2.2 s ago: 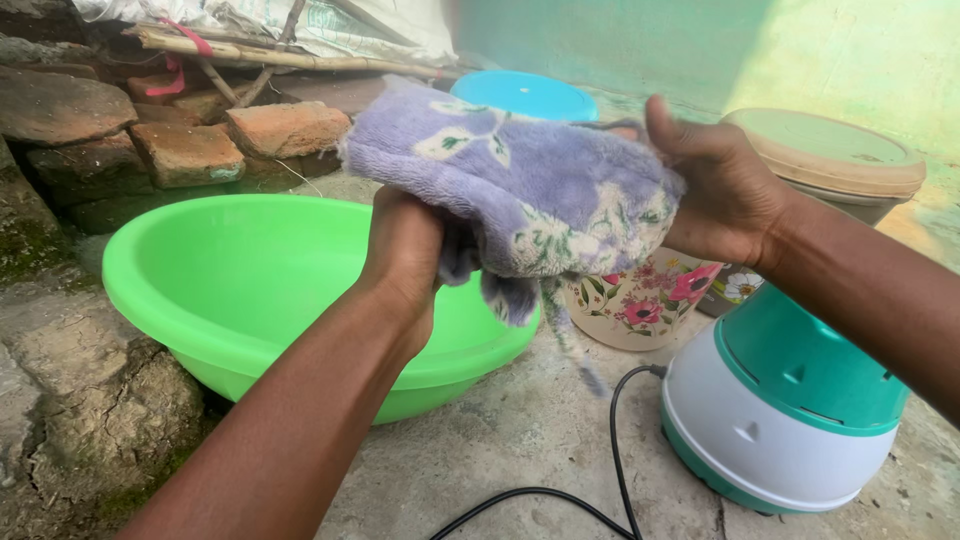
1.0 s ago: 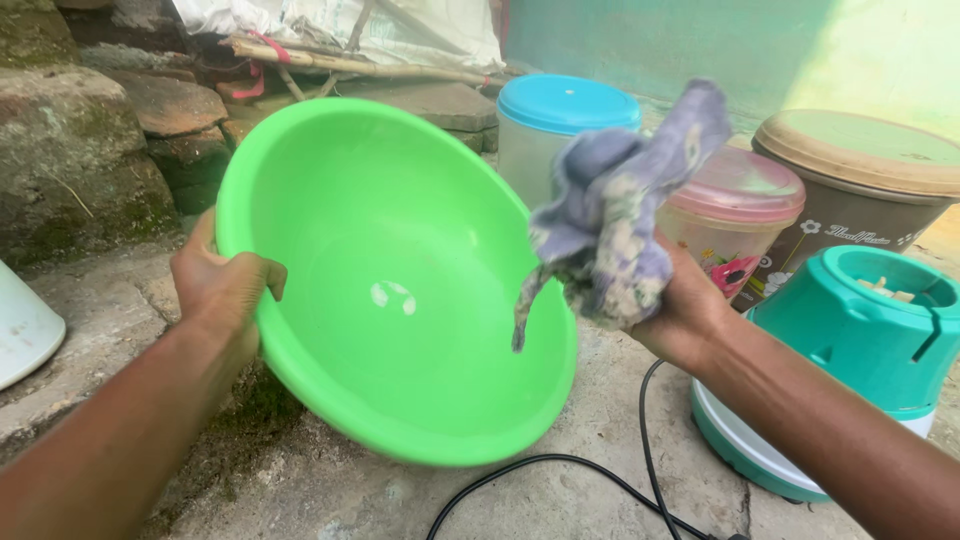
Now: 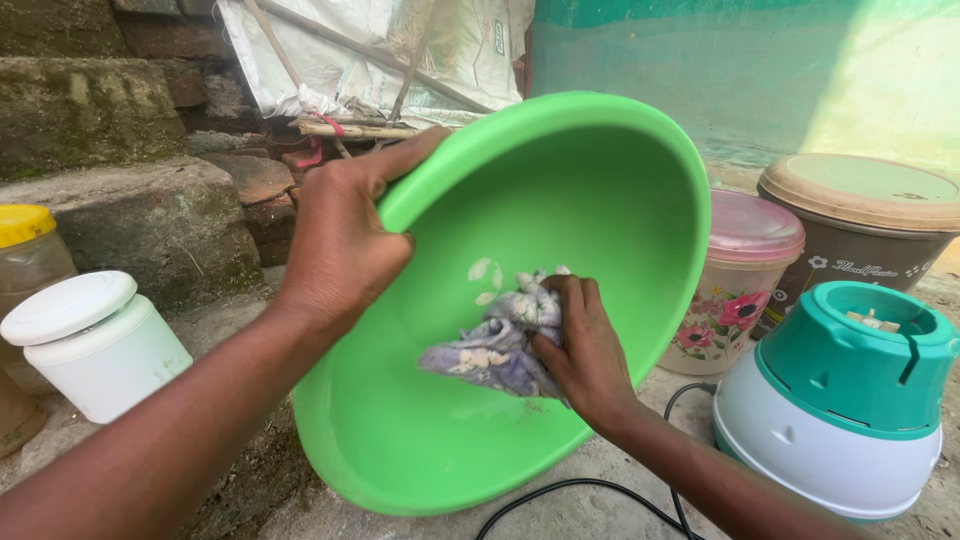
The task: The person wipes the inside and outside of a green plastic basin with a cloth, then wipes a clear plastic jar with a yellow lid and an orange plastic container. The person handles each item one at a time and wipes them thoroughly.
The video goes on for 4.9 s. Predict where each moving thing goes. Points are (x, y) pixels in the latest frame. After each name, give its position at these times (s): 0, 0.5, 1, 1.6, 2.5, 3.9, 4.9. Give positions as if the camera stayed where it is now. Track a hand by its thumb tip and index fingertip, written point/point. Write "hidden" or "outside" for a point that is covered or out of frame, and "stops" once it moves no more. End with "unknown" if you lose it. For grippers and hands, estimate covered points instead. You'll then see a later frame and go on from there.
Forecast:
green plastic basin: (495, 293) (415, 322) (397, 329) (391, 332) (391, 359) (402, 356) (387, 371)
purple floral cloth: (502, 345) (468, 269) (419, 477) (482, 240) outside (426, 496) (402, 534)
left hand: (452, 220)/(457, 136) (285, 280)/(301, 188) (254, 293)/(258, 211) (240, 286)/(253, 215) (264, 274)/(252, 217) (274, 289)/(254, 219) (275, 289)/(264, 221)
right hand: (538, 339)/(551, 284) (507, 254)/(494, 225) (429, 495)/(452, 428) (470, 268)/(520, 247) outside/(461, 530) outside/(467, 474) outside/(388, 518)

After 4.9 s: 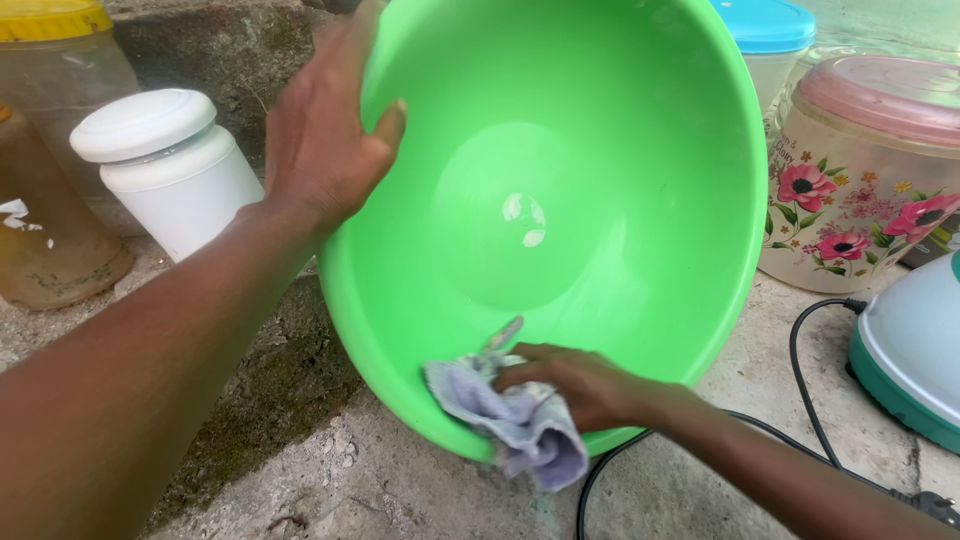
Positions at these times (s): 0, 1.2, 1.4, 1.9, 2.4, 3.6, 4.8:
green plastic basin: (537, 218) (550, 222) (578, 221) (543, 257) (534, 236) (563, 221) (524, 238)
purple floral cloth: (507, 413) (446, 370) (453, 253) (468, 434) (512, 77) (539, 98) (591, 326)
left hand: (388, 108)/outside (404, 131)/(421, 13) (445, 155)/(430, 36) (370, 126)/(371, 21) (401, 84)/outside (419, 69)/outside (356, 82)/outside
right hand: (528, 438)/(492, 395) (459, 452)/(478, 355) (409, 316)/(451, 267) (520, 478)/(481, 409) (537, 104)/(462, 94) (526, 166)/(586, 98) (610, 371)/(611, 306)

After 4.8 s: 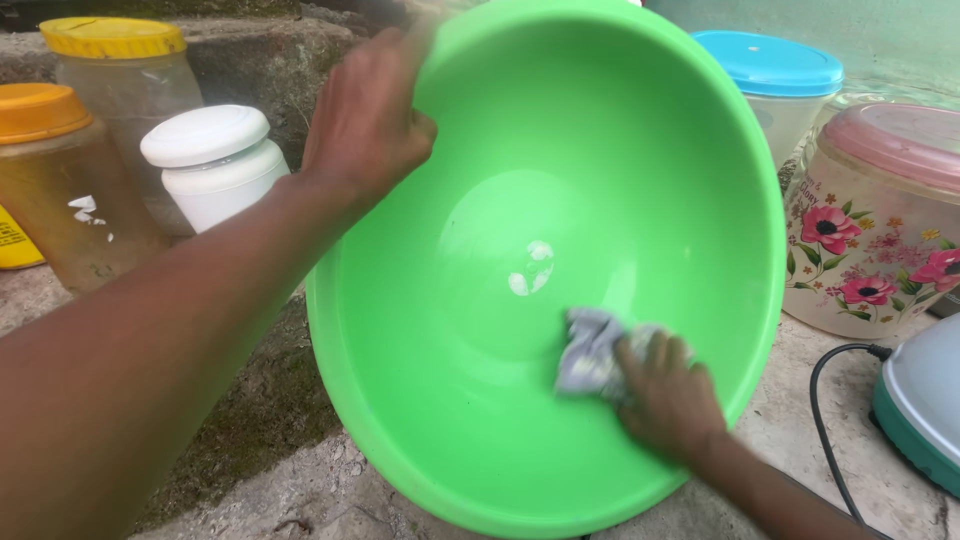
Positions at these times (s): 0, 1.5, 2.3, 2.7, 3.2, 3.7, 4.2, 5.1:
green plastic basin: (543, 267) (643, 259) (567, 261) (579, 259) (593, 259) (581, 271) (604, 265) (613, 254)
purple floral cloth: (603, 357) (533, 192) (662, 224) (537, 388) (434, 380) (457, 295) (708, 318) (573, 384)
left hand: (398, 121)/(426, 38) (464, 194)/(447, 159) (401, 166)/(388, 127) (421, 152)/(410, 115) (457, 158)/(442, 91) (440, 166)/(454, 72) (462, 160)/(468, 54) (475, 154)/(491, 67)
right hand: (621, 403)/(624, 339) (509, 252)/(547, 188) (679, 255)/(638, 219) (545, 449)/(563, 385) (433, 479)/(482, 376) (415, 371)/(429, 323) (730, 311)/(650, 299) (575, 449)/(601, 371)

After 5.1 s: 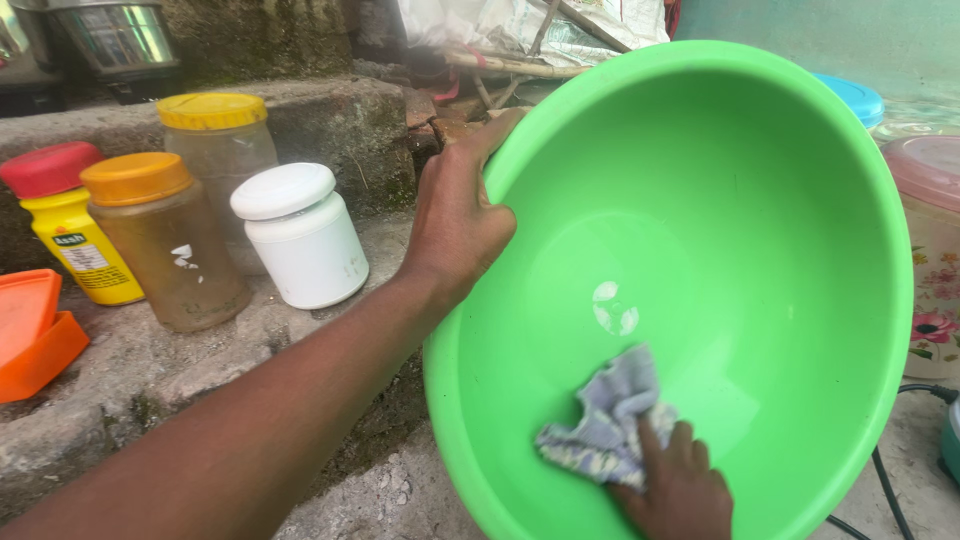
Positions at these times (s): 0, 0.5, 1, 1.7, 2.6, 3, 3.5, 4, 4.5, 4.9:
green plastic basin: (657, 300) (656, 296) (645, 296) (638, 304) (594, 320) (588, 334) (593, 327) (738, 307) (790, 298) (615, 321)
purple floral cloth: (612, 423) (625, 357) (642, 366) (680, 245) (455, 476) (692, 539) (614, 501) (959, 236) outside (869, 7)
left hand: (520, 202)/(538, 122) (510, 202)/(518, 114) (491, 213)/(507, 111) (452, 230)/(477, 134) (415, 253)/(419, 168) (427, 233)/(427, 163) (447, 201)/(443, 132) (706, 191)/(627, 184) (835, 27)/(706, 67) (549, 28)/(547, 57)
right hand: (614, 493)/(642, 411) (633, 425)/(633, 386) (611, 419)/(672, 360) (636, 295)/(733, 253) outside/(460, 492) outside outside/(641, 472) (929, 243)/(932, 169) outside (832, 103)/outside

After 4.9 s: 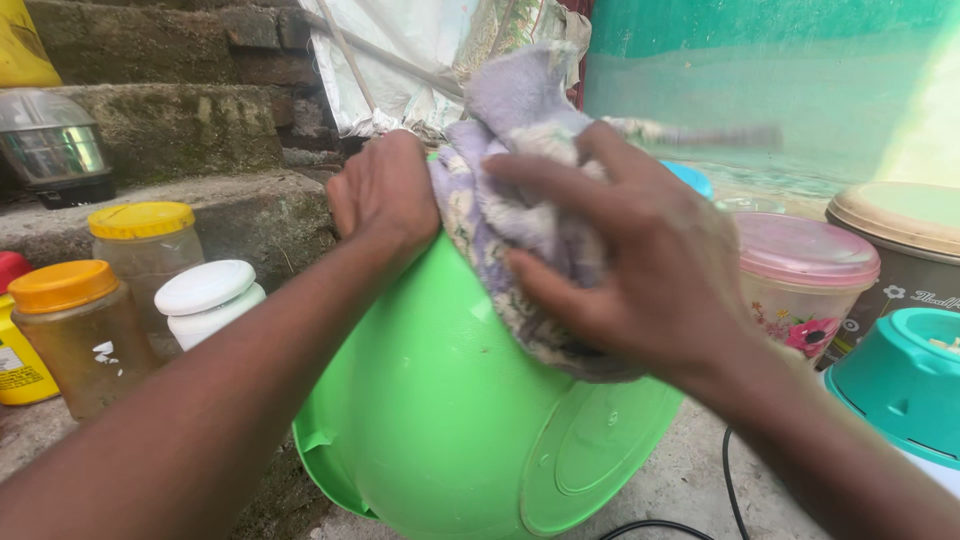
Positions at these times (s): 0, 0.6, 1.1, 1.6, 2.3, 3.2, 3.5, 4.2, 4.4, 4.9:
green plastic basin: (480, 382) (460, 336) (468, 329) (479, 329) (439, 332) (526, 318) (474, 349) (345, 360) (378, 384) (426, 340)
purple floral cloth: (525, 210) (664, 260) (647, 248) (556, 184) (594, 194) (715, 179) (547, 160) (510, 289) (449, 289) (648, 345)
left hand: (409, 169)/(411, 187) (357, 179)/(326, 264) (491, 137)/(424, 166) (441, 176)/(389, 242) (474, 156)/(427, 163) (431, 195)/(421, 206) (461, 165)/(422, 168) (368, 156)/(346, 172) (356, 150)/(345, 168) (387, 156)/(359, 172)
right hand: (516, 258)/(497, 167) (657, 235)/(649, 251) (643, 226)/(645, 199) (584, 232)/(557, 172) (587, 206)/(592, 150) (708, 183)/(716, 142) (567, 226)/(553, 159) (506, 401)/(535, 314) (428, 417)/(457, 314) (646, 348)/(652, 333)

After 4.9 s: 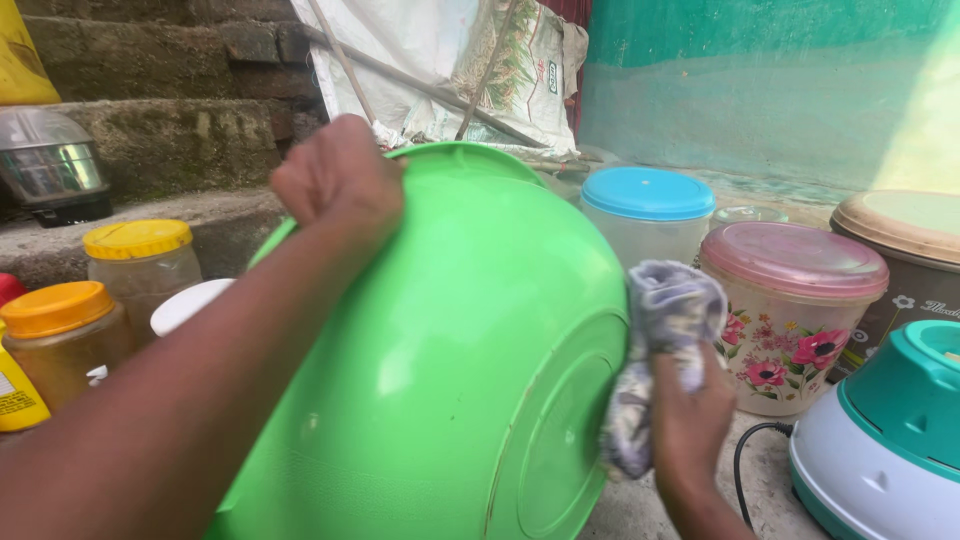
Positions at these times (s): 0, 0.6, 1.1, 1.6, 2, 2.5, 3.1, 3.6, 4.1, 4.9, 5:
green plastic basin: (435, 353) (597, 371) (638, 373) (502, 420) (461, 399) (458, 380) (452, 371) (462, 367) (456, 386) (459, 394) (459, 397)
purple floral cloth: (660, 353) (824, 248) (872, 368) (607, 371) (488, 354) (403, 502) (457, 238) (571, 345) (396, 497) (658, 453) (654, 465)
left hand: (392, 168)/(364, 185) (624, 227)/(622, 195) (628, 220)/(626, 164) (475, 193)/(393, 157) (414, 271)/(381, 173) (356, 301)/(371, 195) (356, 293)/(377, 187) (355, 289)/(376, 193) (385, 298)/(371, 213) (502, 501)/(454, 442) outside/(462, 509)
right hand: (659, 356)/(664, 341) (834, 235)/(819, 246) (854, 345)/(829, 349) (584, 375)/(568, 347) (517, 319)/(465, 332) outside/(403, 513) (497, 282)/(467, 238) (585, 391)/(568, 340) (394, 537)/(401, 495) (668, 471)/(672, 418) (651, 485)/(651, 435)

